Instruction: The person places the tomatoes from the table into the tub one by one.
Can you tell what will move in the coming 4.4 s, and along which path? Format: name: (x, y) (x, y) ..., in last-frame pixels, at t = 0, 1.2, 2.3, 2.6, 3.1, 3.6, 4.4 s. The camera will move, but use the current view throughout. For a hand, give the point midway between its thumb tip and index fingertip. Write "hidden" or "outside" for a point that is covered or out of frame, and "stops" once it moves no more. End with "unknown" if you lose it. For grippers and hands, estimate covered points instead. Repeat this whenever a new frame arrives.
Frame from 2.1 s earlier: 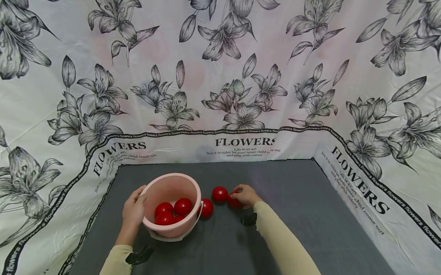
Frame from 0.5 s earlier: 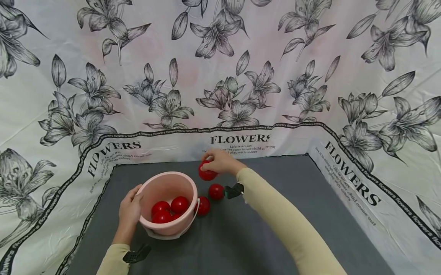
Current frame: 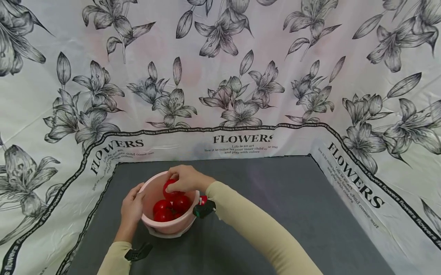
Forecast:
red tomato: (172, 190) (175, 211) (181, 208) stops
right hand: (171, 185) (171, 213) (172, 201) (182, 182) (218, 164) (237, 173) (232, 197)

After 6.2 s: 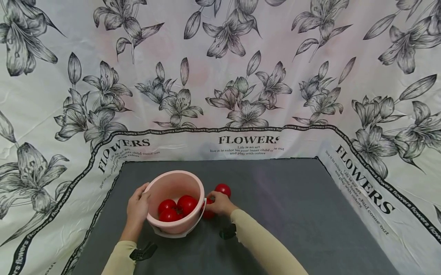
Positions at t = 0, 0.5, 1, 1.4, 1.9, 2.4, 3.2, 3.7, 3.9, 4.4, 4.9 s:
red tomato: (209, 209) (209, 209) (221, 192) (221, 175) (187, 183) (175, 202) (177, 210) stops
right hand: (208, 202) (207, 203) (219, 186) (218, 170) (186, 178) (173, 199) (174, 203) (176, 200) (179, 191) (221, 171) (242, 184)

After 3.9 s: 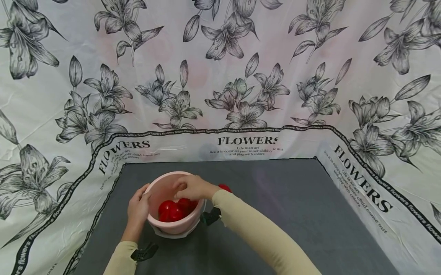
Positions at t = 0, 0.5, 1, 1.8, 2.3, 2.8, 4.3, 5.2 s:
red tomato: (224, 190) (224, 190) (224, 190) (224, 190) (224, 190) (218, 190) (222, 172) (178, 176)
right hand: (179, 192) (220, 172) (241, 184) (236, 192) (228, 188) (222, 186) (225, 167) (183, 172)

